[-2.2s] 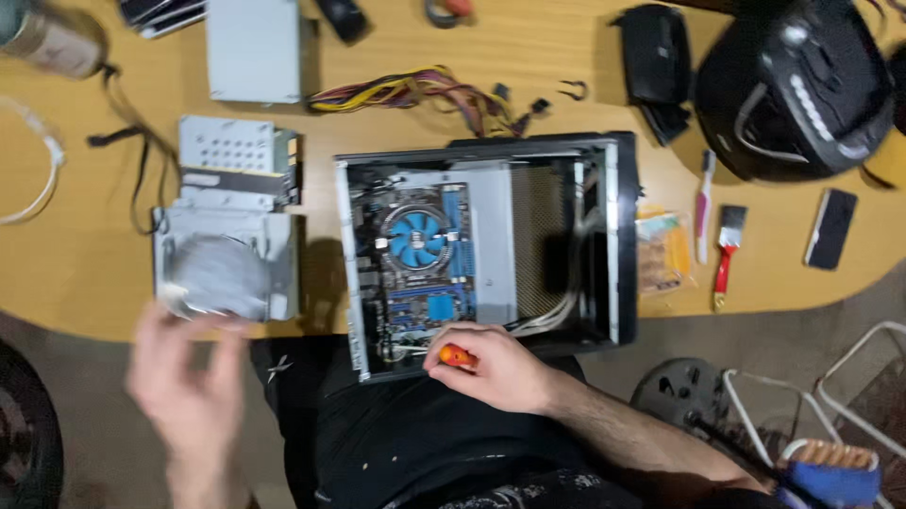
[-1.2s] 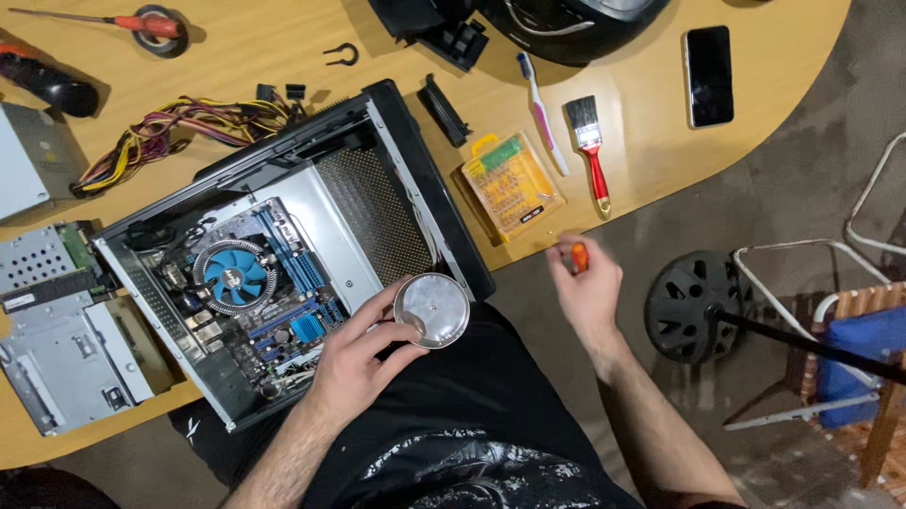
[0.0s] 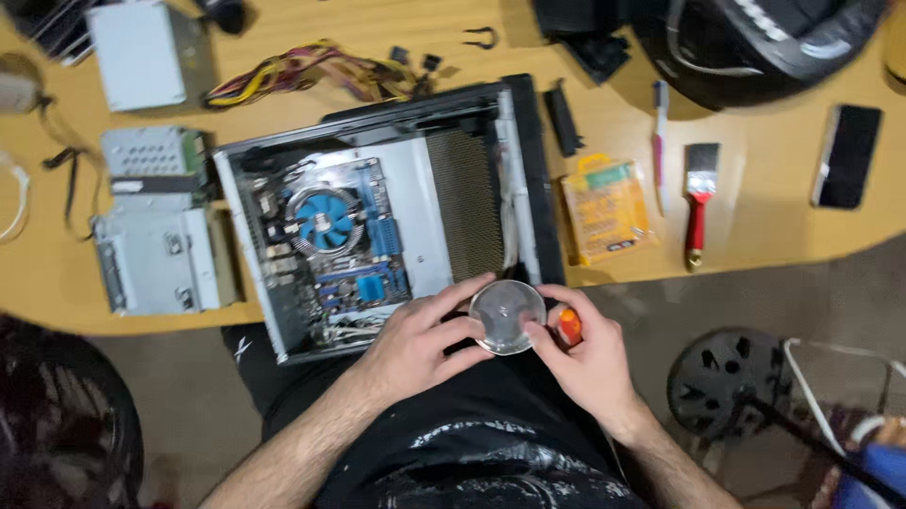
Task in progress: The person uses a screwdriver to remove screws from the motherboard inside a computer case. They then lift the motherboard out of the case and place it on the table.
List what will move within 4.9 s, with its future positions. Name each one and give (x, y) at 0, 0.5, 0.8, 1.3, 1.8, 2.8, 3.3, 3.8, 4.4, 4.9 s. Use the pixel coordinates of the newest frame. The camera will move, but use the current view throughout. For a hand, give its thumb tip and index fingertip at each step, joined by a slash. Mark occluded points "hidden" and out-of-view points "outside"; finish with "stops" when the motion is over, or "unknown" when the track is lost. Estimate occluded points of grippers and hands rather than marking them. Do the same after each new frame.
round metal dish: (507, 317) (413, 328) (299, 333) (150, 271) (140, 266) stops
small orange-handled screwdriver: (568, 325) (463, 327) (430, 322) (404, 321) (405, 289) (423, 222) (405, 154) (401, 157) (395, 151) hidden
left hand: (497, 350)/(484, 338) (421, 366)/(405, 281) (336, 357)/(273, 298) (189, 274)/(97, 259) (180, 290)/(84, 263) (299, 309)/(254, 279) (304, 297)/(269, 261) stops
right hand: (532, 330)/(540, 295) (435, 342)/(434, 292) (404, 343)/(399, 307) (382, 343)/(382, 322) (386, 285)/(384, 298) (409, 230)/(419, 215) (394, 163)/(399, 150) (394, 162)/(399, 154) (389, 153)/(399, 150) (365, 172)/(376, 164)

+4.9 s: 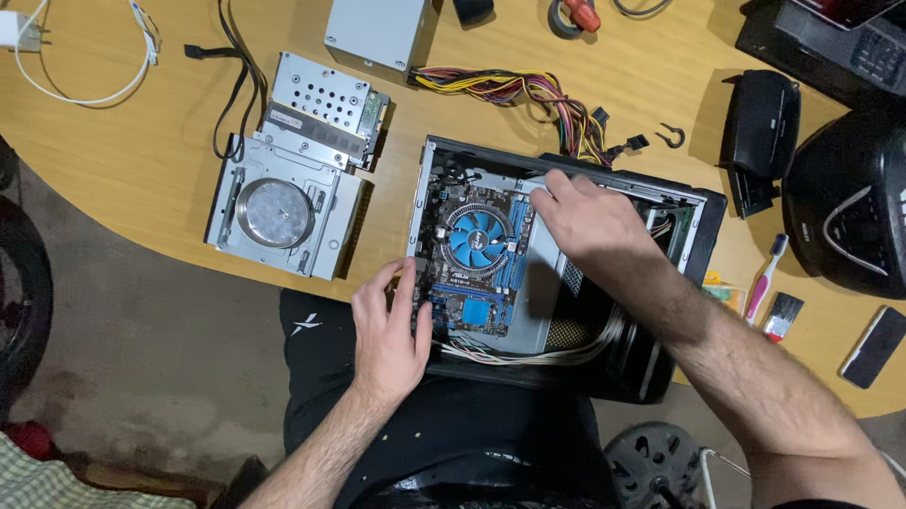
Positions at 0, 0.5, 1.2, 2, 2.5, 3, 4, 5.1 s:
small orange-handled screwdriver: hidden hidden (540, 202) hidden hidden (564, 211) (570, 252) (541, 304)
left hand: (424, 304)/(414, 258) (424, 304)/(415, 259) (423, 303)/(412, 259) (423, 302)/(414, 259) (423, 302)/(413, 258) (424, 302)/(414, 258) (464, 319)/(458, 285) (502, 313)/(495, 279)
right hand: (537, 210)/(550, 207) (547, 206)/(557, 203) (544, 205)/(556, 209) (543, 207)/(549, 203) (547, 206)/(548, 204) (561, 213)/(562, 208) (582, 252)/(572, 250) (557, 305)/(543, 303)

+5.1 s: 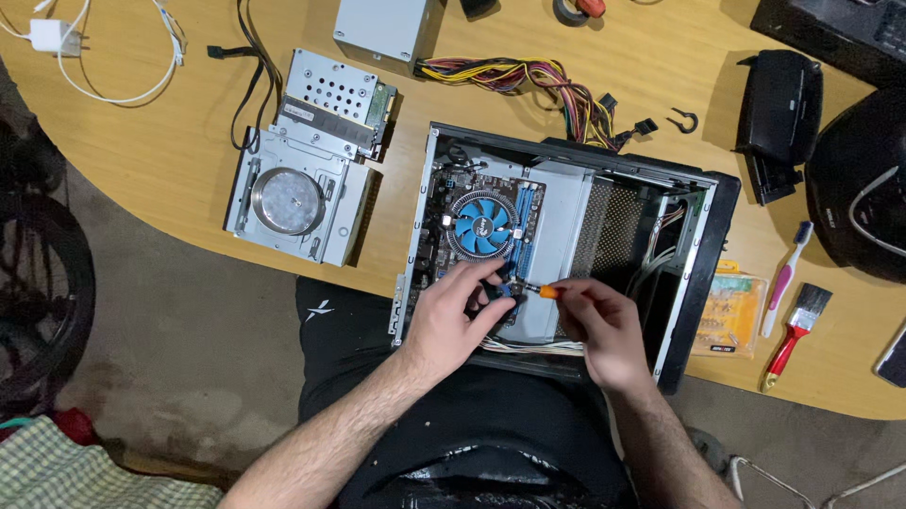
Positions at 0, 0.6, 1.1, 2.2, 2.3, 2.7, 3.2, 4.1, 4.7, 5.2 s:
small orange-handled screwdriver: (551, 291) (540, 308) (539, 303) (478, 171) (477, 170) (470, 167) (466, 168) hidden hidden hidden
left hand: (509, 298)/(501, 264) (410, 269)/(411, 263) (313, 216)/(297, 199) (489, 279)/(475, 253) (488, 279)/(474, 256) (489, 280)/(474, 258) (490, 279)/(474, 258) (491, 281)/(473, 262) stops
right hand: (567, 293)/(553, 291) (555, 308)/(542, 308) (555, 304)/(546, 298) (477, 174)/(472, 166) (475, 175)/(472, 166) (473, 172)/(474, 168) (472, 174)/(472, 171) (471, 172)/(473, 160) (451, 179)/(462, 174) (452, 172)/(468, 171)

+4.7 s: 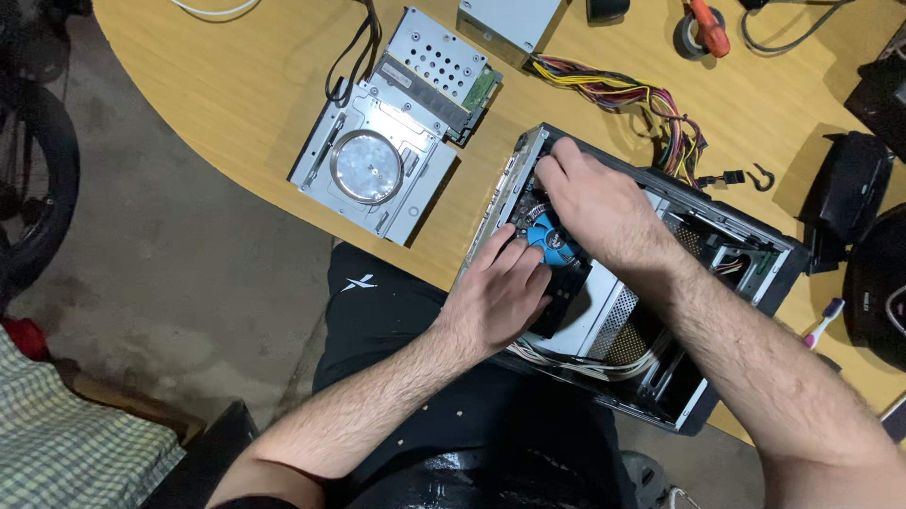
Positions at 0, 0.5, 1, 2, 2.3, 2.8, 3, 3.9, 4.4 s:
right hand: (545, 188)/(554, 185) (545, 181)/(561, 184) (552, 193)/(556, 186) (549, 193)/(558, 185) (545, 193)/(559, 182) (543, 198)/(543, 177) (545, 197)/(554, 183) (564, 193)/(559, 183) (553, 197)/(553, 185)

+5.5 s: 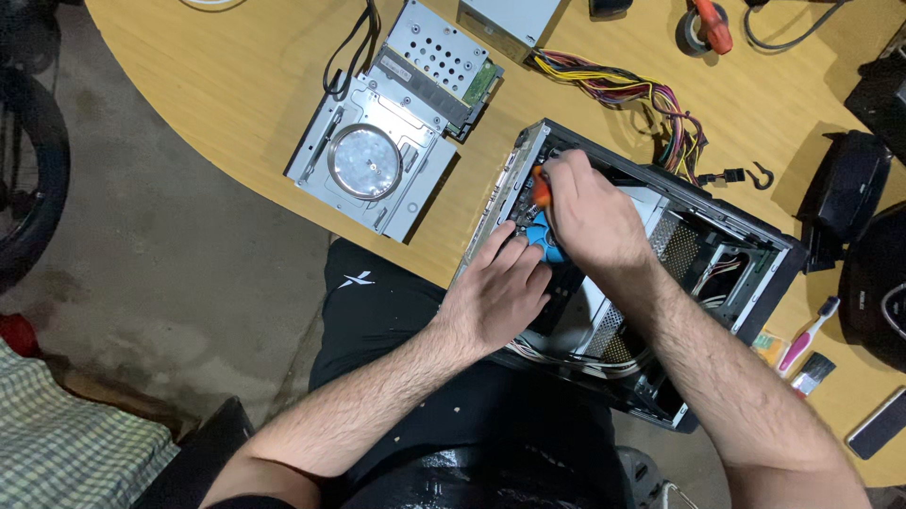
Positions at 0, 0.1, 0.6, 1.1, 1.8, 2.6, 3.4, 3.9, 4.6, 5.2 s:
small orange-handled screwdriver: (541, 188) (533, 178) (533, 177) (531, 175) (527, 198) (580, 192) (593, 200) (600, 263) (592, 280) (594, 282)
left hand: (544, 298)/(532, 278) (545, 298)/(532, 279) (546, 294)/(536, 278) (547, 286)/(538, 272) (549, 288)/(542, 277) (549, 291)/(542, 277) (551, 292)/(542, 278) (548, 278)/(538, 244) (552, 289)/(549, 263) (534, 275)/(530, 269)
right hand: (546, 195)/(547, 172) (547, 190)/(556, 182) (531, 209)/(529, 208) (520, 206)/(526, 204) (513, 214)/(526, 182) (578, 194)/(575, 183) (594, 198)/(588, 189) (637, 257)/(614, 257) (617, 277)/(600, 276) (623, 278)/(609, 277)

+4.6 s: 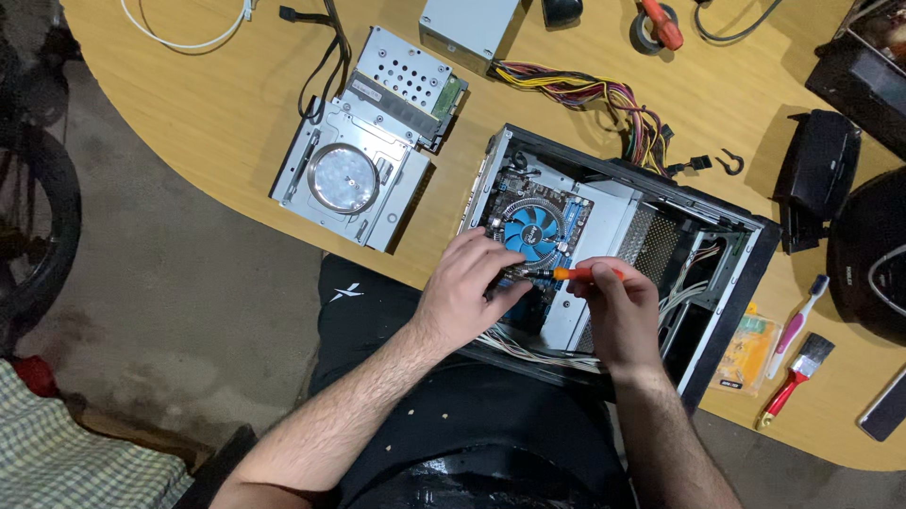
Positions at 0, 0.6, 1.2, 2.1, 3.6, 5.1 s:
small orange-handled screwdriver: (571, 273) (575, 276) (566, 289) (503, 291) (474, 277) (472, 288)
left hand: (531, 284)/(524, 259) (511, 271)/(506, 265) (350, 206)/(334, 188) (443, 307)/(440, 282) (464, 281)/(470, 266) (474, 283)/(476, 264)
right hand: (594, 268)/(579, 269) (601, 270)/(589, 270) (589, 282)/(574, 283) (498, 301)/(491, 282) (459, 286)/(471, 268) (466, 294)/(465, 282)

